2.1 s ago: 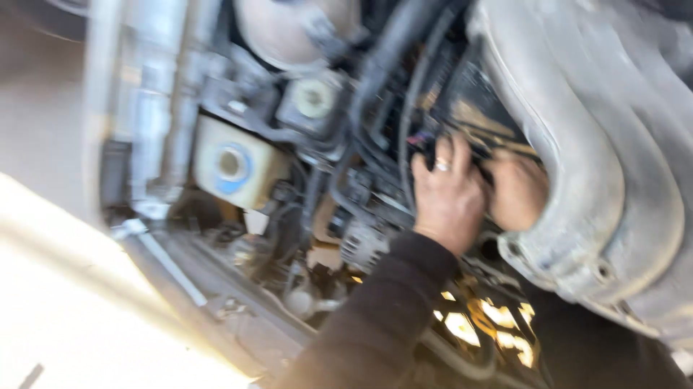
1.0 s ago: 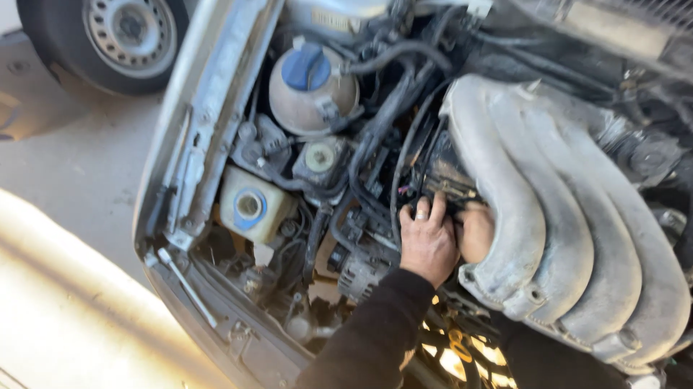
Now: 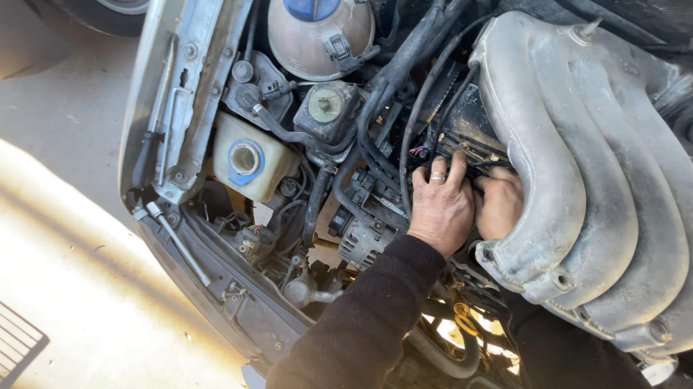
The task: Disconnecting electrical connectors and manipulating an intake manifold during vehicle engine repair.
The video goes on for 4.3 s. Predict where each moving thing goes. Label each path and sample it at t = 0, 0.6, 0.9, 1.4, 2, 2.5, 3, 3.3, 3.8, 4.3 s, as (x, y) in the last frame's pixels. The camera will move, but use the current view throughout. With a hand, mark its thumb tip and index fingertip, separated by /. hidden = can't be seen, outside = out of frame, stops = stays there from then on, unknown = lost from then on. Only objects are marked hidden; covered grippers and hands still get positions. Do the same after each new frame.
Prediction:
silver metal intake manifold: (593, 184) (578, 180) (576, 178) (583, 171) (564, 199) (532, 141) (531, 154) (511, 169) (513, 162) (508, 170)
left hand: (469, 194)/(460, 183) (471, 197)/(468, 186) (470, 195)/(467, 188) (464, 195)/(463, 185) (432, 166)/(437, 157) (419, 162)/(424, 155) (422, 161)/(426, 157) (422, 162)/(425, 159) (418, 164)/(421, 161) (420, 165)/(421, 164)
right hand: (474, 194)/(472, 188) (472, 192)/(469, 186) (469, 193)/(468, 190) (470, 191)/(471, 192) (460, 188)/(467, 182) (455, 197)/(460, 185) (456, 195)/(459, 187) (450, 192)/(453, 179) (459, 197)/(468, 193) (460, 197)/(472, 203)

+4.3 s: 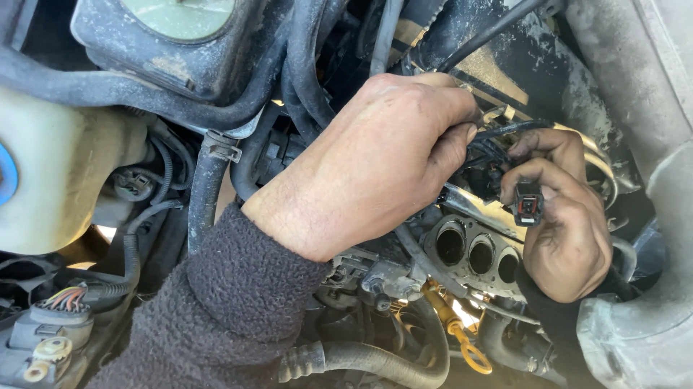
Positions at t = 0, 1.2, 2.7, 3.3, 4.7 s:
silver metal intake manifold: (655, 140) (683, 148) (692, 188) (688, 199) outside
black connector with red seal: (527, 204) (519, 198) (520, 191) (521, 192) (543, 201)
plain black wiring connector: hidden hidden (481, 143) (505, 164) (529, 143)
left hand: (474, 130)/(467, 125) (471, 125)/(469, 121) (452, 184)/(479, 162) (492, 175)/(518, 136) (509, 149)/(543, 104)
right hand: (532, 194)/(527, 194) (548, 191)/(500, 193) (550, 182)/(504, 183) (557, 186)/(507, 183) (580, 198)/(543, 194)

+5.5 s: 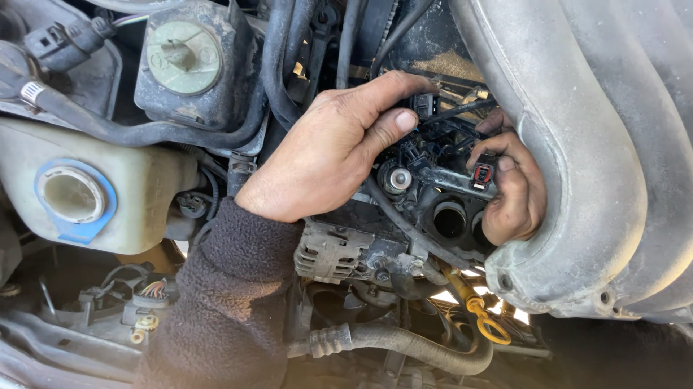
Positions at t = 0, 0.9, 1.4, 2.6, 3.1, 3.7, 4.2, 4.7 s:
silver metal intake manifold: (606, 151) (600, 148) (599, 155) (600, 152) (595, 153) (606, 154) (599, 126) (609, 128)
black connector with red seal: (482, 175) (484, 175) (483, 177) (482, 175) (471, 168) (438, 154) hidden hidden
left hand: (415, 118)/(430, 82) (417, 116)/(428, 84) (415, 115)/(427, 86) (414, 116)/(423, 88) (419, 117)/(429, 88) (394, 168)/(415, 126) (397, 168)/(407, 132) (401, 163)/(409, 145)
right hand: (505, 165)/(472, 160) (507, 163)/(474, 164) (509, 162)/(477, 164) (505, 164)/(475, 165) (496, 168)/(471, 159) (455, 163)/(464, 140) (439, 161)/(451, 144) (439, 161)/(450, 142)

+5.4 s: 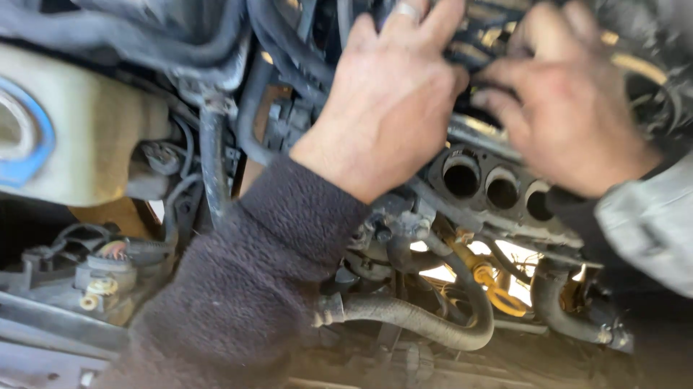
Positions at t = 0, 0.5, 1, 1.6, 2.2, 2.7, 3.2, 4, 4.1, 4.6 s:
silver metal intake manifold: (658, 227) hidden hidden (646, 257) (674, 237) (661, 234) (654, 239) (652, 243) (647, 245) outside
right hand: (482, 104)/(491, 79) (517, 119)/(525, 102) (512, 131)/(508, 108) (500, 107)/(480, 87) (506, 118)/(479, 100) (508, 115)/(479, 89) (523, 130)/(481, 98) (496, 123)/(470, 100) (495, 130)/(469, 108) (501, 124)/(483, 113)

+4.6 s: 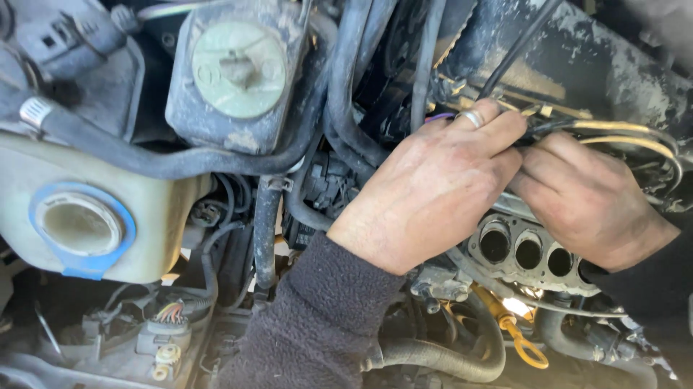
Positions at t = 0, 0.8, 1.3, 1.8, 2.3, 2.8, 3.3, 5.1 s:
silver metal intake manifold: (671, 32) outside outside (636, 39) (629, 55) (634, 54) (635, 56) hidden
left hand: (494, 181)/(495, 176) (502, 177)/(518, 158) (500, 168)/(509, 155) (483, 153)/(496, 131) (480, 160)/(497, 136) (482, 158)/(495, 138) (475, 150)/(488, 138) (397, 152)/(408, 131)
right hand: (532, 185)/(516, 175) (548, 197)/(526, 168) (543, 194)/(518, 159) (534, 202)/(510, 167) (532, 195)/(510, 164) (519, 194)/(507, 174) (513, 184)/(514, 160) unknown

